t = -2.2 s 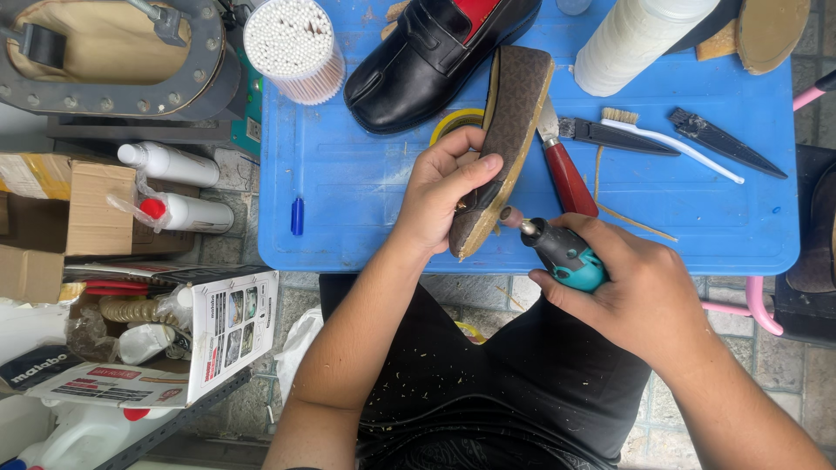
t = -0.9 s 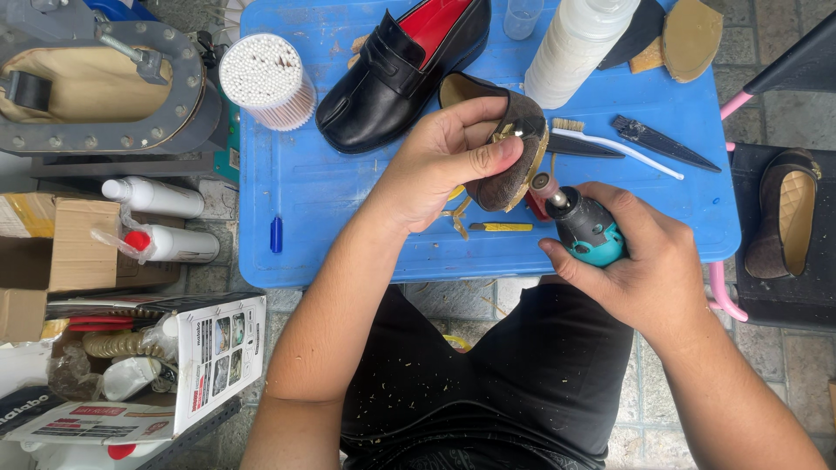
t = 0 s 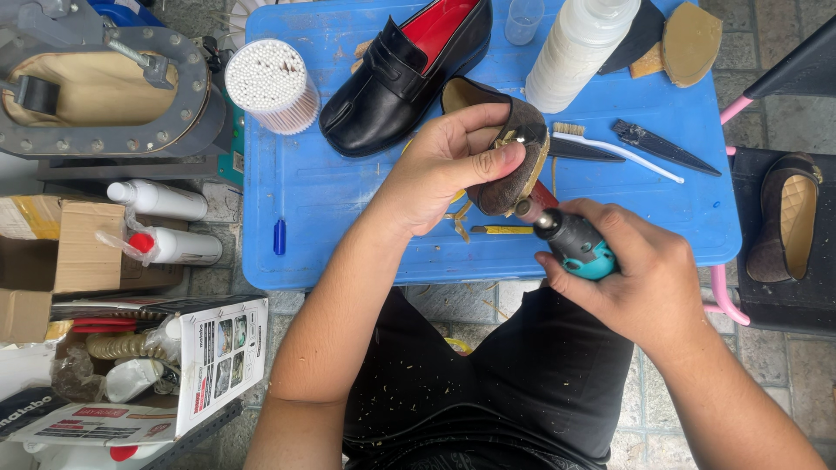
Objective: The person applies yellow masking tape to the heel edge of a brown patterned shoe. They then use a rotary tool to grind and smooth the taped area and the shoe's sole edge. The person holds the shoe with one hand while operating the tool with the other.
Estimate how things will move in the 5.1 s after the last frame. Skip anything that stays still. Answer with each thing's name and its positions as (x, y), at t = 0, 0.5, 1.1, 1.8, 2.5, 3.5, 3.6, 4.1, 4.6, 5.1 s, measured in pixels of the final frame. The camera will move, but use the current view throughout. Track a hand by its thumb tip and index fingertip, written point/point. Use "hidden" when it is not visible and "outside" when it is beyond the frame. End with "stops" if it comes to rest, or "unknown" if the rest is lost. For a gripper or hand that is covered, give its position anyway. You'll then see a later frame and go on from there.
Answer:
brown patterned flat shoe: (520, 140) (521, 138) (520, 138) (522, 139) (523, 138) (493, 147) (489, 149) (503, 134) (480, 126) (474, 133)
teal and black rotary tool: (577, 244) (587, 241) (589, 237) (592, 238) (585, 245) (607, 261) (611, 263) (593, 265) (569, 274) (559, 275)
left hand: (518, 150)/(529, 118) (521, 152)/(533, 118) (520, 157)/(535, 124) (522, 154)/(537, 124) (522, 157)/(537, 124) (477, 192)/(499, 129) (469, 204)/(491, 125) (467, 259)/(495, 128) (478, 266)/(483, 134) (477, 266)/(483, 135)
right hand: (539, 264)/(568, 207) (547, 260)/(579, 205) (549, 256)/(583, 203) (551, 256)/(588, 204) (548, 260)/(579, 209) (564, 278)/(596, 225) (567, 278)/(601, 224) (553, 283)/(581, 231) (544, 292)/(558, 242) (534, 290)/(547, 242)

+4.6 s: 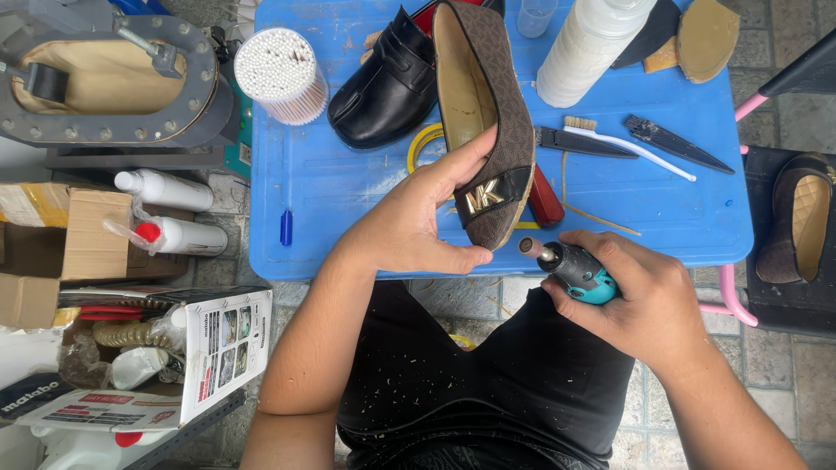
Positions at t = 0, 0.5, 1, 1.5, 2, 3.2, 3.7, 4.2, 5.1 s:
brown patterned flat shoe: (491, 120) (485, 127) (487, 131) (490, 133) (460, 186) (435, 287) (437, 293) stops
teal and black rotary tool: (577, 272) (568, 272) (568, 272) (617, 273) (606, 267) (554, 265) (546, 265) stops
left hand: (486, 261)/(494, 128) (485, 261)/(494, 129) (486, 262)/(496, 132) (524, 222)/(496, 121) (504, 193)/(453, 174) (451, 266)/(455, 215) (458, 270)/(458, 219) stops
right hand: (552, 289)/(567, 238) (542, 286)/(556, 239) (543, 288)/(558, 239) (572, 283)/(608, 235) (562, 281)/(597, 228) (530, 301)/(538, 253) (522, 298)/(532, 245) stops

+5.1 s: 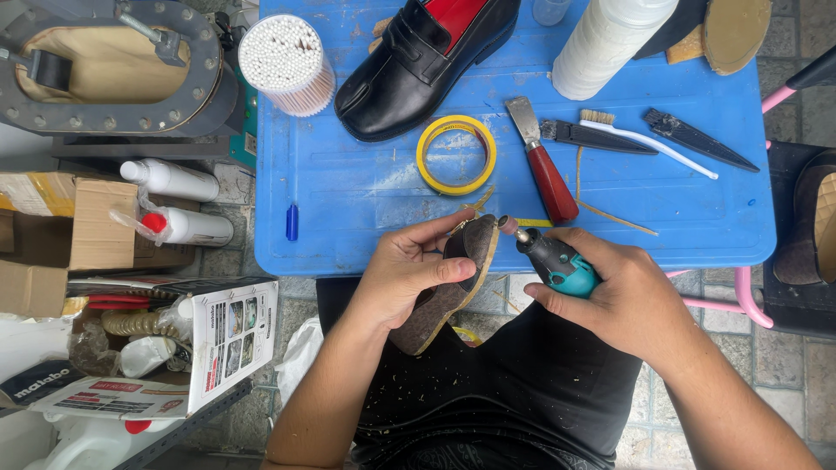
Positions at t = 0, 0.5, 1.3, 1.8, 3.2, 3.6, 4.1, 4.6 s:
brown patterned flat shoe: (447, 290) (444, 289) (453, 280) (469, 285) stops
teal and black rotary tool: (558, 262) (553, 265) (582, 270) (585, 277) (576, 271) stops
left hand: (468, 268)/(468, 215) (468, 266)/(468, 215) (484, 246)/(484, 202) (505, 245)/(496, 215) (498, 241)/(487, 222) stops
right hand: (533, 296)/(544, 240) (529, 300)/(542, 238) (551, 299)/(567, 241) (554, 298)/(571, 246) (547, 296)/(562, 245) stops

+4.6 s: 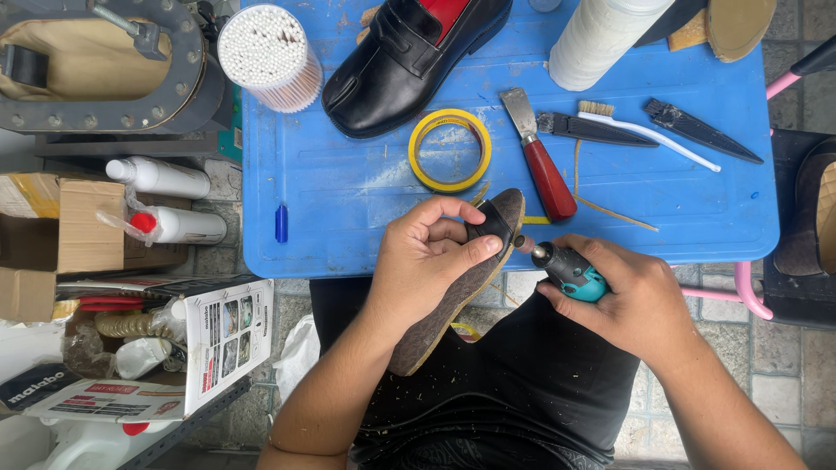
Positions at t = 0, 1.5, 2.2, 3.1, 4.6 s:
brown patterned flat shoe: (462, 286) (453, 281) (453, 282) (452, 282) (445, 280)
teal and black rotary tool: (571, 270) (562, 263) (562, 264) (558, 267) (539, 284)
left hand: (493, 242)/(481, 221) (482, 233)/(473, 211) (482, 232)/(473, 210) (481, 230)/(472, 210) (476, 219)/(463, 204)
right hand: (543, 293)/(560, 240) (534, 287)/(558, 230) (534, 288)/(558, 231) (530, 290)/(554, 236) (518, 303)/(534, 251)

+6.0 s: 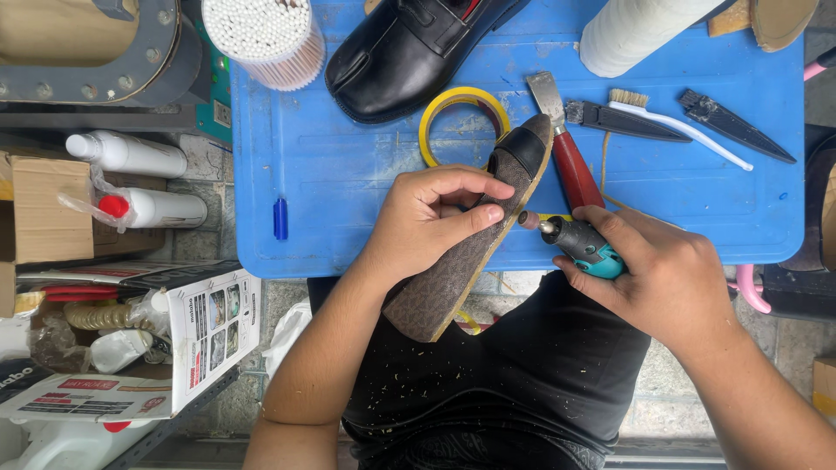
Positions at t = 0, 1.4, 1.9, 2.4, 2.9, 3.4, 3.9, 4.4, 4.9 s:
teal and black rotary tool: (583, 245) (586, 249) (581, 245) (579, 246) (576, 252) (585, 237) (577, 245) (572, 251) (568, 254)

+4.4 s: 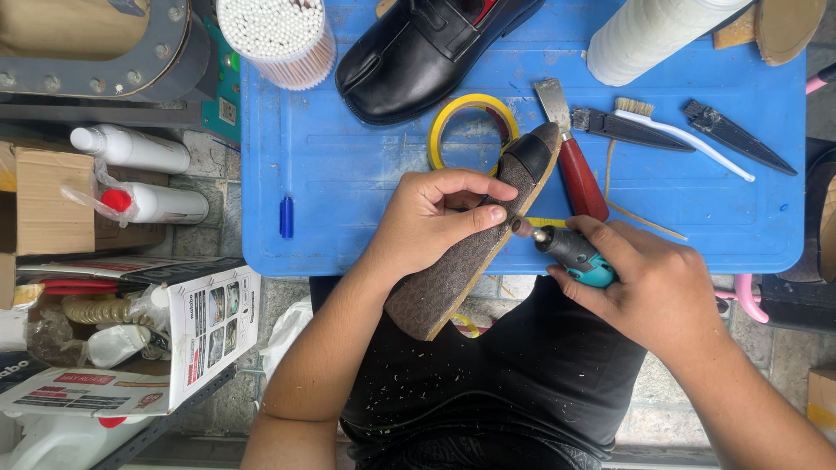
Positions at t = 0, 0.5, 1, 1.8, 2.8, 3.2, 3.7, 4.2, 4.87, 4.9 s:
brown patterned flat shoe: (470, 244) (469, 245) (470, 244) (469, 244) (486, 236) (484, 236) (487, 232) (512, 221) stops
teal and black rotary tool: (575, 255) (570, 257) (569, 262) (566, 260) (577, 256) (572, 263) (566, 276) (588, 285) (577, 284) (577, 284)
left hand: (500, 215)/(510, 193) (501, 216)/(511, 193) (499, 217)/(510, 195) (500, 216)/(509, 193) (510, 201)/(518, 177) (509, 200)/(514, 176) (509, 197)/(515, 169) (510, 246)/(541, 170) stops
right hand: (556, 274)/(578, 220) (555, 277)/(577, 223) (557, 283)/(571, 228) (555, 282)/(570, 228) (563, 275)/(581, 222) (562, 283)/(577, 227) (556, 298)/(570, 245) (567, 309)/(588, 258) (560, 305)/(581, 253) (559, 305)/(581, 253)

